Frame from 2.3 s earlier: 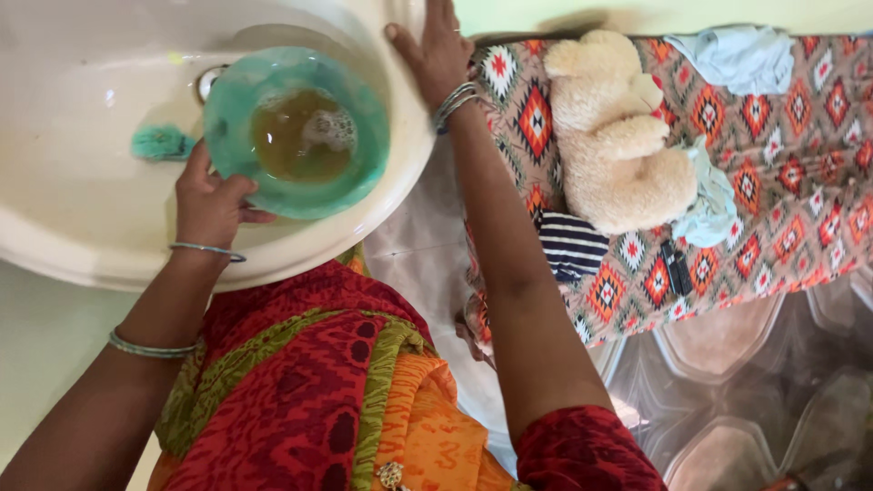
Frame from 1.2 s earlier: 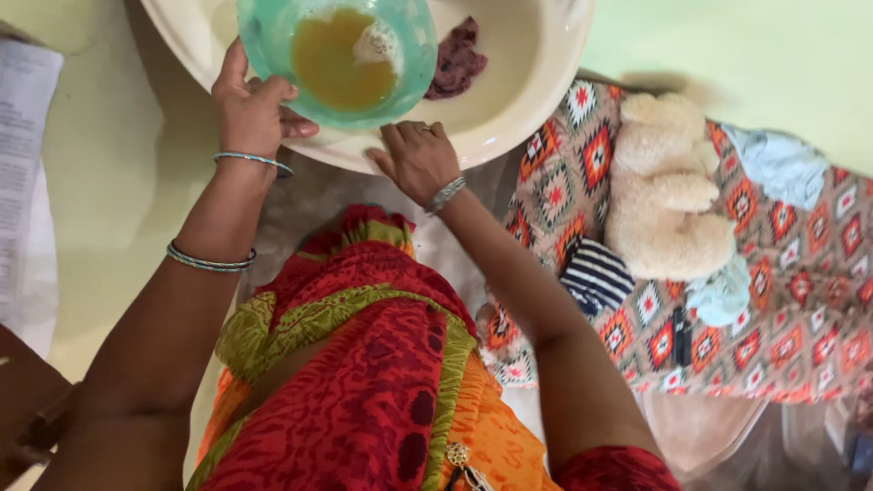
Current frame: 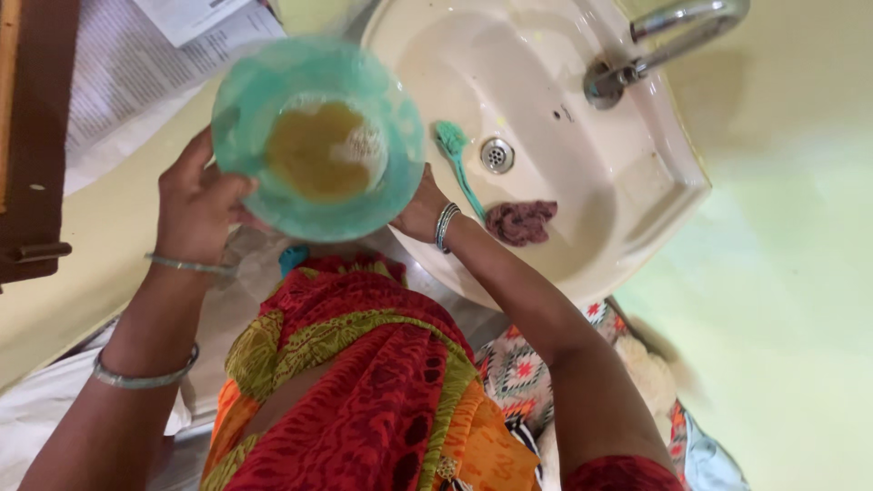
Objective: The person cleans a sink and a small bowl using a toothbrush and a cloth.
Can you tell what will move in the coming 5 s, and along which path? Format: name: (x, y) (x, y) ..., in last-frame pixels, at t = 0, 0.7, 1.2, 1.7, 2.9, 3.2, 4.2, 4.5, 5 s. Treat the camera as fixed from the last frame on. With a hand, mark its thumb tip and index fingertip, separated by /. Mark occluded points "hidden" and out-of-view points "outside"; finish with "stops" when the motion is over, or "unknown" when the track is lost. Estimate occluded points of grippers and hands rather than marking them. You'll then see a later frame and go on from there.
green plastic bowl: (318, 139) (303, 158) (302, 149) (332, 129) (479, 142) (482, 142) (439, 101) (427, 90) (424, 89)
left hand: (247, 181)/(232, 116) (249, 202)/(225, 151) (250, 197)/(230, 146) (281, 176)/(262, 123) (432, 146)/(429, 102) (440, 146)/(442, 102) (381, 109)/(385, 63) (366, 103)/(370, 56) (362, 98)/(365, 59)
right hand: (377, 212)/(364, 186) (361, 5)/outside (374, 17)/outside (420, 53)/outside (546, 61)/(545, 41) (467, 158)/(468, 150) (566, 160)/(606, 121) (577, 150)/(650, 124) (523, 151)/(561, 105)

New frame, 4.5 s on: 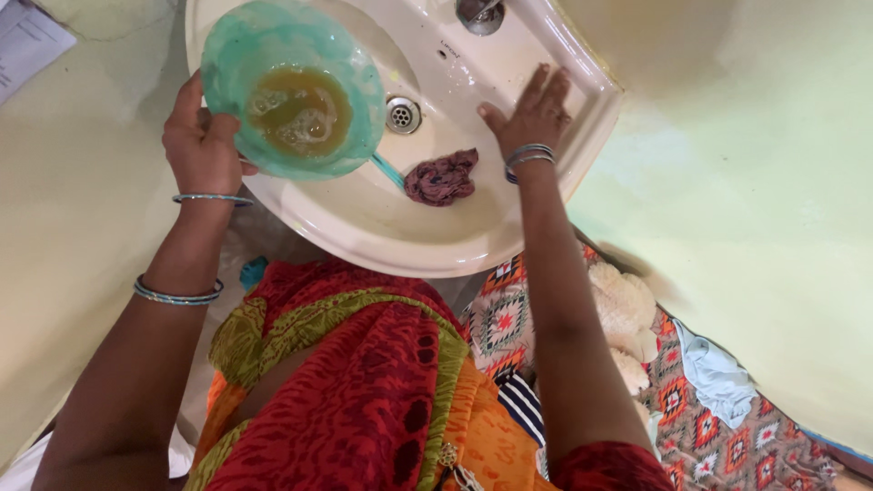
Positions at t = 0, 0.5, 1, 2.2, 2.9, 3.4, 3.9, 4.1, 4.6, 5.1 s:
green plastic bowl: (293, 90) (289, 89) (264, 71) (259, 54) (253, 57) (262, 54) (270, 55) (274, 58) (273, 61) (282, 64)
teal cleaning brush: (385, 166) (385, 166) (385, 166) (356, 184) (312, 155) (331, 158) (354, 162) (366, 164) (397, 169) (349, 139)
left hand: (226, 123)/(212, 67) (218, 119)/(207, 72) (193, 107)/(178, 56) (190, 88)/(170, 29) (183, 89)/(160, 30) (190, 87)/(164, 21) (203, 84)/(180, 23) (207, 87)/(187, 26) (203, 90)/(182, 29) (214, 94)/(196, 34)
right hand: (482, 111)/(548, 66) (428, 125)/(451, 67) (410, 111)/(416, 43) (381, 190)/(376, 173) (344, 160)/(337, 142) (349, 136)/(346, 122) (384, 166)/(374, 145) (370, 139)/(365, 127) (426, 174)/(425, 169) (385, 140)/(383, 128)

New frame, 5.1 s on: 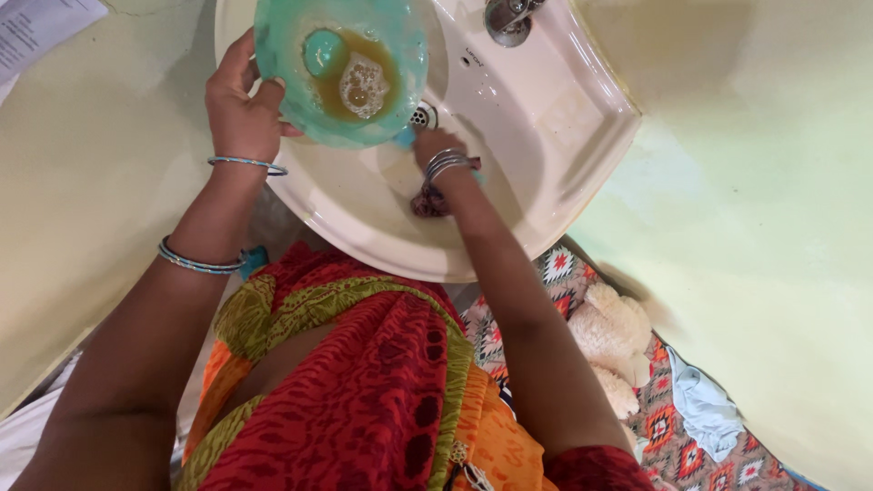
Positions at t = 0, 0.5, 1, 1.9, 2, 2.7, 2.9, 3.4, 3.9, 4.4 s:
green plastic bowl: (341, 61) (337, 70) (394, 121) (379, 109) (368, 101) (367, 95) (371, 104) (374, 61) (373, 44) outside
teal cleaning brush: (408, 138) (459, 125) stops
maroon cloth: (434, 199) (447, 196) (411, 145) (481, 145) (460, 167) (440, 59) (456, 84) (439, 165) (414, 172) (436, 186)
left hand: (274, 83)/(266, 24) (273, 93)/(263, 39) (341, 138)/(342, 93) (322, 124)/(316, 78) (312, 119)/(305, 72) (309, 112)/(303, 64) (313, 122)/(307, 73) (309, 87)/(303, 27) (304, 76)/(293, 13) outside
right hand: (417, 144)/(416, 132) (445, 216)/(442, 184) (434, 151)/(430, 107) (534, 120)/(482, 93) (493, 135)/(467, 111) outside/(454, 32) (468, 20)/(460, 42) (438, 170)/(451, 127) (410, 144)/(411, 131) (432, 137)/(429, 163)

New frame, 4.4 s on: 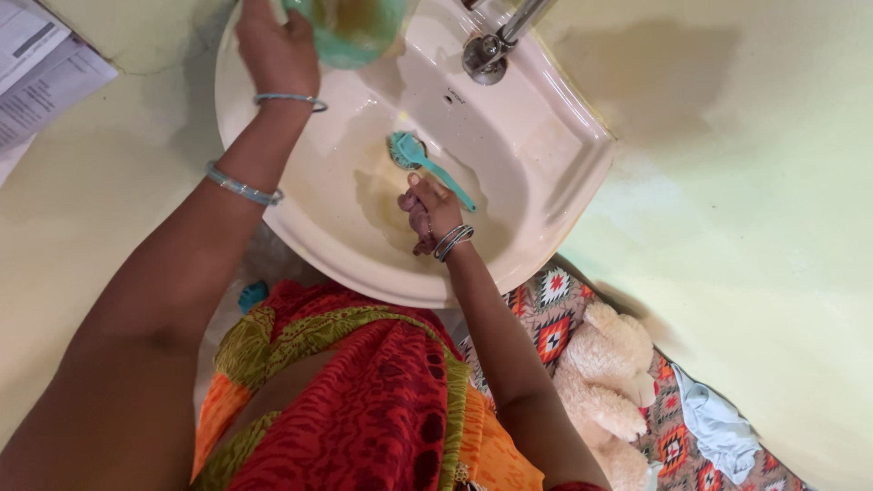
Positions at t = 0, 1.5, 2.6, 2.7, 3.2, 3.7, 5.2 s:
green plastic bowl: (349, 19) (332, 36) (337, 92) (336, 101) (337, 129) (387, 156) (398, 106)
teal cleaning brush: (432, 168) (432, 168) (432, 168) (428, 166) (451, 140) (436, 148) hidden
maroon cloth: (419, 221) (460, 164) (459, 178) (457, 190) (489, 187) (474, 195) hidden
left hand: (296, 12)/outside (257, 63)/(256, 4) (282, 118)/(276, 61) (281, 120)/(275, 66) (280, 128)/(285, 90) (335, 159)/(340, 126) (375, 93)/(376, 74)
right hand: (414, 173)/(414, 197) (453, 155)/(463, 121) (450, 174)/(451, 147) (450, 190)/(455, 168) (476, 193)/(478, 172) (471, 199)/(473, 183) (423, 57)/(455, 3)

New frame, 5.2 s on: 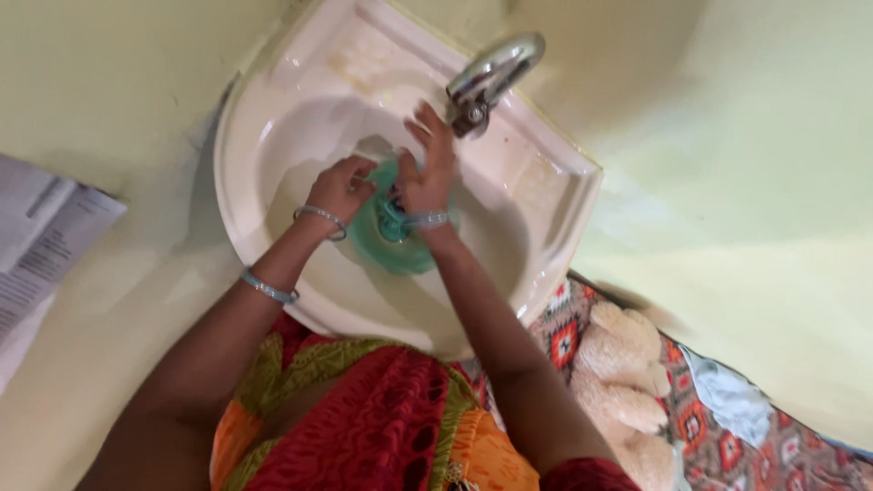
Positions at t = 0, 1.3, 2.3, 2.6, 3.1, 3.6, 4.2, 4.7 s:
green plastic bowl: (396, 222) (374, 252) stops
maroon cloth: hidden (414, 215) (393, 178) (385, 177) (390, 185) (389, 179) (403, 156) (411, 147)
left hand: (373, 185)/(372, 167) (390, 116)/(422, 122) (390, 133)/(396, 133) (379, 155)/(381, 141) (404, 148)/(392, 151) (381, 137)/(392, 149) (371, 157)/(357, 148) (396, 112)/(390, 106)
right hand: (413, 155)/(435, 106) (388, 101)/(389, 121) (398, 160)/(377, 125) (401, 159)/(391, 127) (410, 146)/(409, 135) (413, 168)/(409, 171) (414, 139)/(413, 130) (420, 136)/(412, 121)

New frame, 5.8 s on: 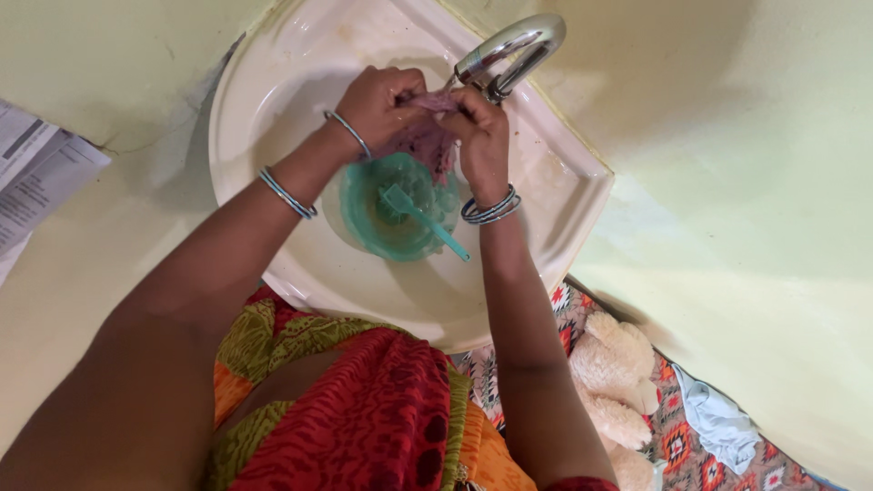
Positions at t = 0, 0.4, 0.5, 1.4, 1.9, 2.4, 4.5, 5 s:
maroon cloth: (427, 132) (431, 108) (430, 120) (433, 114) (433, 115) (433, 117) hidden hidden
chrome tap handle: hidden hidden hidden (476, 93) (482, 93) (476, 107) (495, 95) (495, 95)
left hand: (427, 118)/(409, 106) (398, 100)/(380, 93) (418, 106)/(405, 96) (441, 118)/(438, 108) stops
right hand: (448, 117)/(444, 105) (488, 103)/(486, 78) (462, 118)/(460, 90) (461, 81)/(456, 62) (459, 91)/(475, 89) (473, 89)/(474, 86) unknown

